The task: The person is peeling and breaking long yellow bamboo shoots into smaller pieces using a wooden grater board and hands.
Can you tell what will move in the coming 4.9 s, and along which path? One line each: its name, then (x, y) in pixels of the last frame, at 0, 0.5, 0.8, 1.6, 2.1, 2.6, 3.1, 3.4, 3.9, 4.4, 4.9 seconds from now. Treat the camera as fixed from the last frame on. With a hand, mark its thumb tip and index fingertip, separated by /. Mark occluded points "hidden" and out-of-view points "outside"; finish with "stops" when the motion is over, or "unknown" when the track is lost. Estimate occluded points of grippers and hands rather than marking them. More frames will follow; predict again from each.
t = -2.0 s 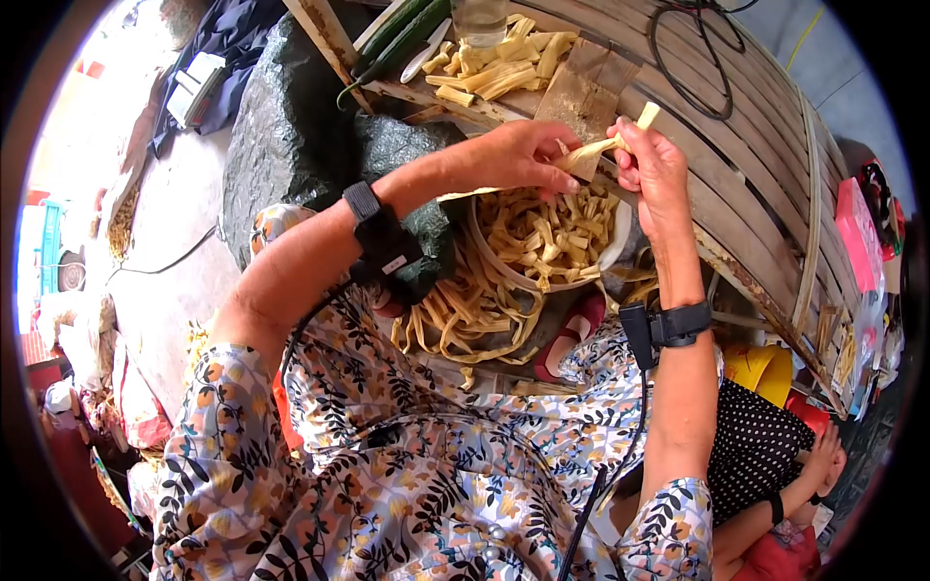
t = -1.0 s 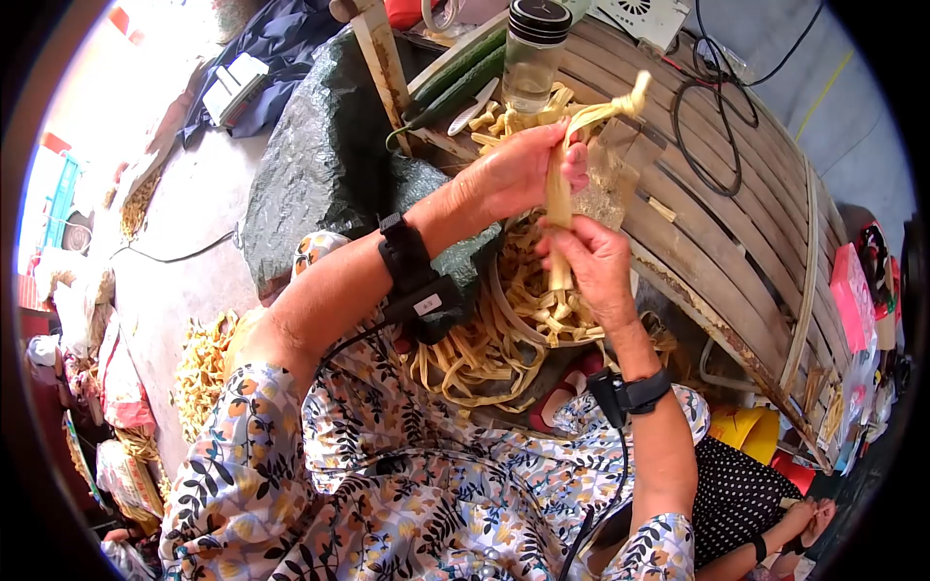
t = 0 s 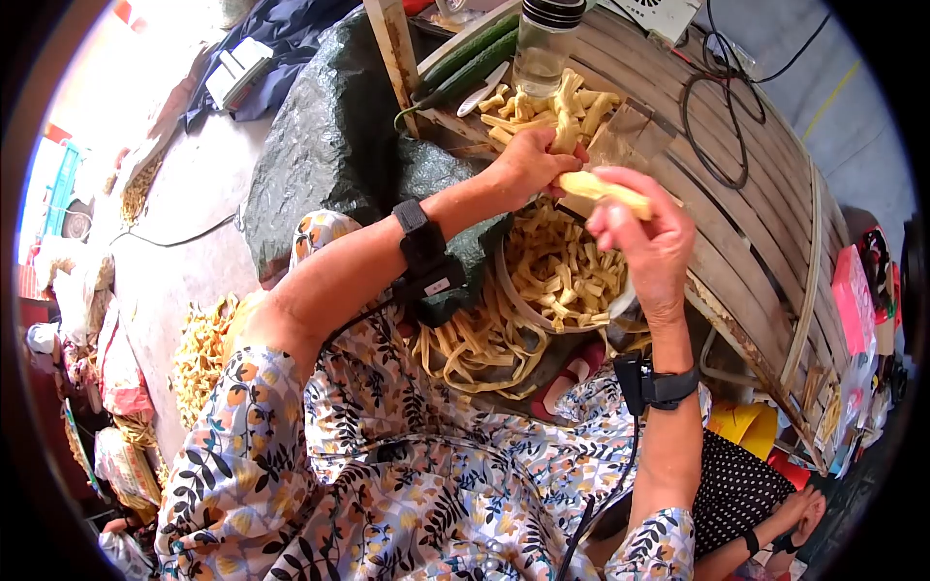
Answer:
short yellow bamboo shoot strip: (578, 180) (597, 185) (599, 214) (597, 195) (594, 239) (580, 184) (587, 206) (582, 207) (584, 192) (598, 190) (610, 177)
left hand: (577, 159)/(582, 154) (574, 218)/(588, 210) (581, 207)/(611, 187) (584, 201)/(596, 179) (584, 228)/(584, 210) (546, 123)/(552, 141) (588, 185)/(594, 201) (577, 175)/(581, 189) (576, 167)/(562, 180) (582, 159)/(571, 183) (580, 137)/(596, 160)
right hand: (608, 207)/(602, 176) (599, 192)/(604, 197) (611, 195)/(600, 207) (619, 204)/(604, 193) (606, 215)/(576, 216) (604, 230)/(595, 233) (592, 236)/(582, 232) (586, 249)/(582, 237) (602, 227)/(597, 234) (622, 224)/(618, 215) (658, 201)/(653, 177)

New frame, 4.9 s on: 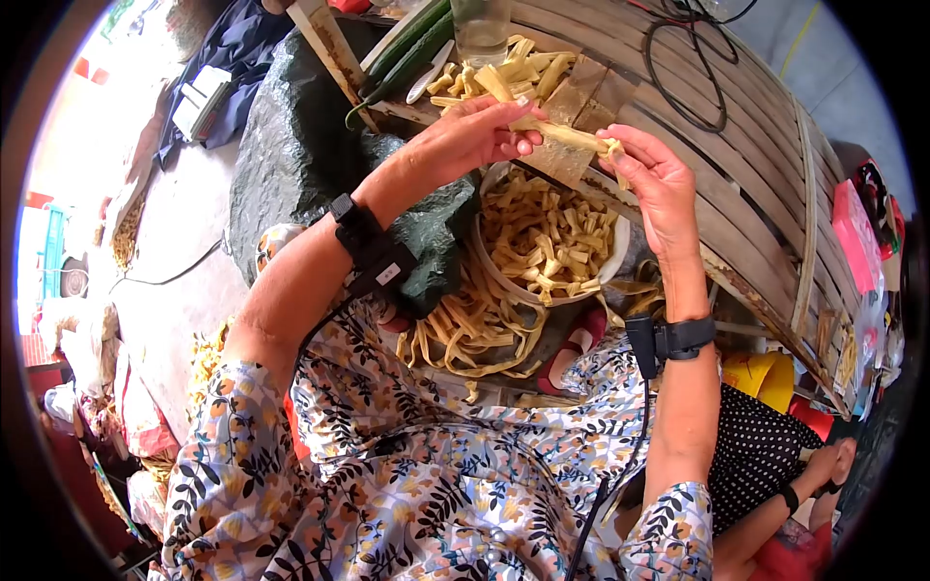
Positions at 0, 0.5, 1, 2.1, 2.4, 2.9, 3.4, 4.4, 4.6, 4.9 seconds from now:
short yellow bamboo shoot strip: (564, 135) (559, 134) (559, 158) (555, 168) (556, 180) (557, 159) (568, 152) (595, 89) (591, 85) (590, 85)
left hand: (522, 99)/(547, 120) (513, 92)/(519, 88) (555, 168)/(568, 141) (553, 169)/(559, 162) (560, 175)/(563, 169) (540, 171)/(544, 164) (550, 163)/(564, 156) (568, 77)/(572, 72) (565, 71)/(567, 67) (566, 72)/(566, 67)
right hand: (620, 151)/(611, 127) (623, 160)/(616, 134) (590, 160)/(580, 145) (584, 180)/(574, 177) (578, 180)/(569, 176) (595, 178)/(586, 169) (612, 151)/(609, 142) (629, 105)/(628, 97) (624, 100)/(622, 90) (618, 100)/(616, 92)

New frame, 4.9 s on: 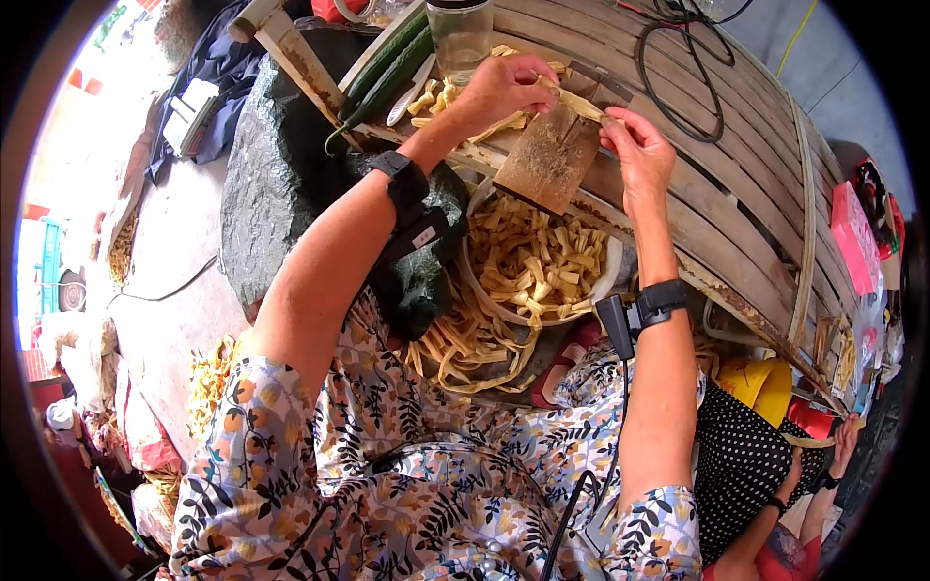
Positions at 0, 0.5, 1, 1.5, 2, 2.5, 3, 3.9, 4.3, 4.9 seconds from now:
short yellow bamboo shoot strip: (578, 105) (574, 163) (588, 147) (591, 129) (597, 135) (603, 200) hidden hidden hidden hidden
long yellow bamboo shoot strip: hidden hidden hidden hidden hidden hidden hidden (457, 315) (595, 208) (569, 248)
left hand: (553, 92)/(554, 86) (544, 161)/(552, 165) (552, 130)/(558, 125) (567, 115)/(568, 109) (565, 120)/(562, 114) (508, 95)/(511, 95) (496, 203)/(495, 209) (521, 239)/(517, 245) (458, 137)/(466, 155) (506, 249)/(498, 258)
right hand: (608, 121)/(606, 112) (581, 183)/(576, 173) (605, 150)/(608, 140) (605, 129)/(610, 126) (587, 130)/(591, 126) (621, 181)/(595, 189) (508, 286)/(510, 286) (461, 334)/(465, 348) (637, 294)/(622, 290) (628, 279)/(620, 273)

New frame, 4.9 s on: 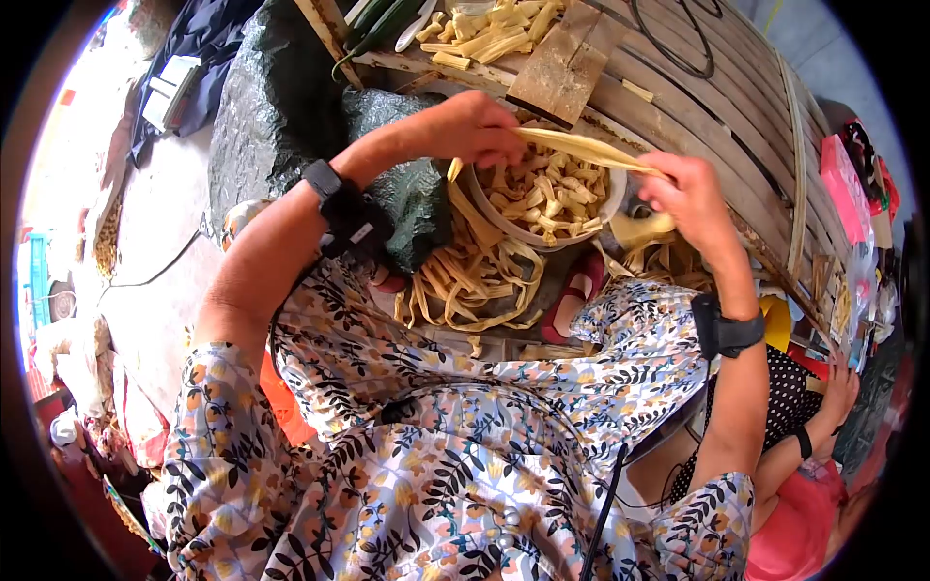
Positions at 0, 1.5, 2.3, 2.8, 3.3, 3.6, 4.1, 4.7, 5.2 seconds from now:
long yellow bamboo shoot strip: (584, 147) (552, 173) (578, 118) (562, 123) (565, 122) (490, 183) (468, 122) (474, 111) (476, 136)
left hand: (518, 148)/(508, 161) (546, 126)/(540, 123) (566, 106)/(573, 115) (574, 122)/(556, 112) (578, 108)/(584, 135) (567, 111)/(568, 139) (541, 66)/(542, 84) (549, 13)/(544, 21) (531, 52)/(526, 54)
right hand: (646, 180)/(637, 175) (547, 195)/(543, 204) (578, 111)/(586, 88) (562, 134)/(563, 131) (645, 94)/(634, 89) (577, 113)/(567, 106) (623, 70)/(612, 71) (619, 26)/(612, 31) (619, 65)/(599, 79)

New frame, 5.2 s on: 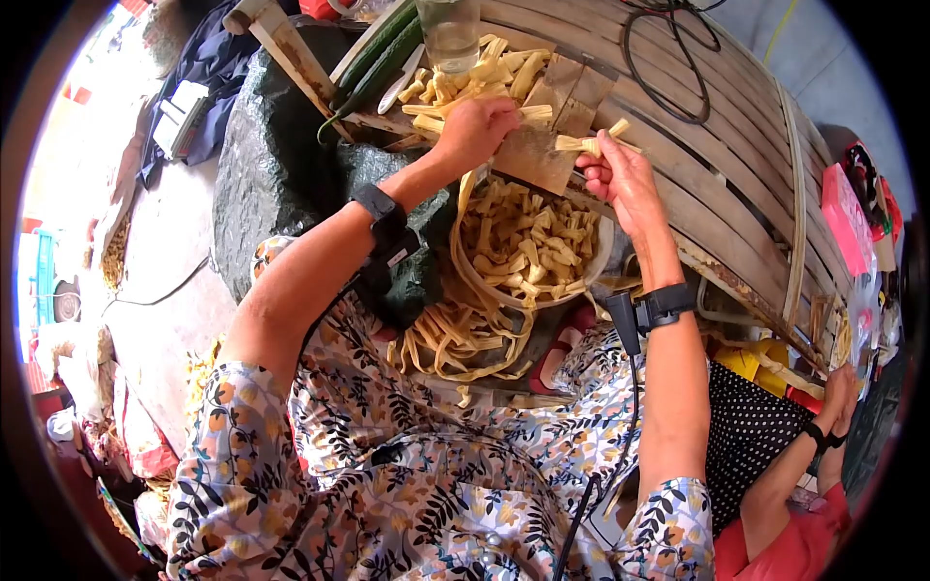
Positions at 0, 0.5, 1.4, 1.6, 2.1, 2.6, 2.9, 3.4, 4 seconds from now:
long yellow bamboo shoot strip: (462, 206) (460, 211) (475, 208) (478, 207) (477, 208) (475, 208) (461, 209) (451, 238) (559, 224)
knotted yellow bamboo shoot piece: (590, 144) (577, 182) (570, 124) (570, 120) (568, 117) (565, 125) (584, 170) hidden hidden
left hand: (517, 120)/(512, 121) (520, 131)/(521, 145) (553, 115)/(548, 112) (559, 116)/(557, 112) (558, 114)/(558, 110) (551, 116)/(551, 112) (531, 96)/(525, 110) (538, 178)/(534, 185) (545, 232)/(551, 209)
right hand: (603, 133)/(583, 146) (588, 164)/(577, 188) (584, 135)/(589, 136) (583, 132)/(589, 132) (584, 124)/(582, 116) (580, 131)/(579, 127) (577, 159)/(574, 157) (574, 182)/(577, 156) (568, 208)/(563, 209)

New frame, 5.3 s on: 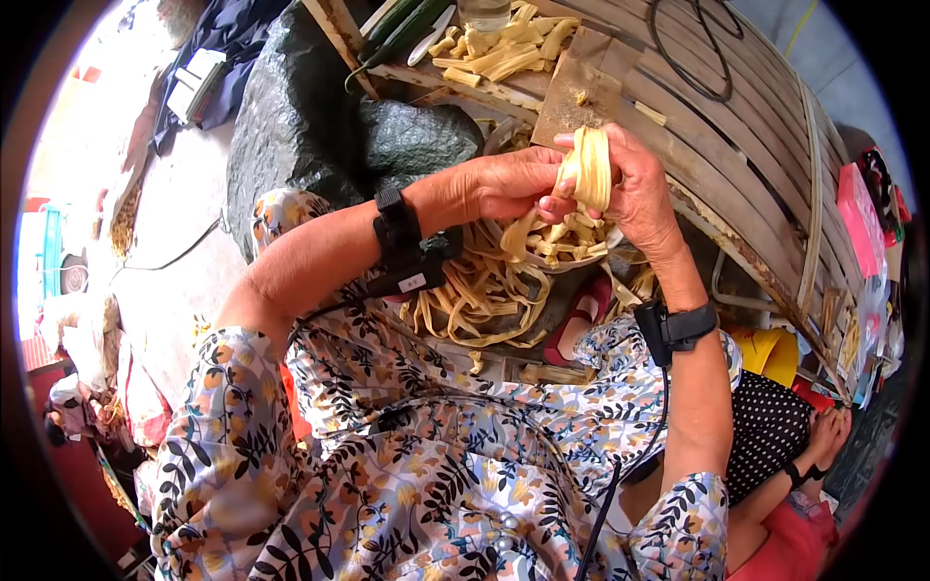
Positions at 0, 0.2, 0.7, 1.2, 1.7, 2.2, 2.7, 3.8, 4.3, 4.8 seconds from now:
long yellow bamboo shoot strip: (587, 167) (598, 152) (595, 143) (595, 141) (583, 149) (590, 152) (499, 186) (481, 153) (587, 149) (596, 159)
left hand: (588, 174)/(598, 191) (587, 151)/(591, 159) (597, 158)/(569, 153) (576, 140)/(570, 168) (563, 140)/(548, 169) (582, 155)/(577, 180) (578, 140)/(575, 163) (567, 65)/(558, 78) (588, 166)/(583, 148) (574, 175)/(581, 159)
right hand: (571, 181)/(568, 145) (581, 156)/(597, 120) (593, 149)/(596, 139) (667, 135)/(661, 124) (630, 136)/(615, 139) (634, 123)/(621, 144) (596, 139)/(586, 127) (641, 93)/(637, 96) (609, 154)/(606, 139) (611, 146)/(602, 159)

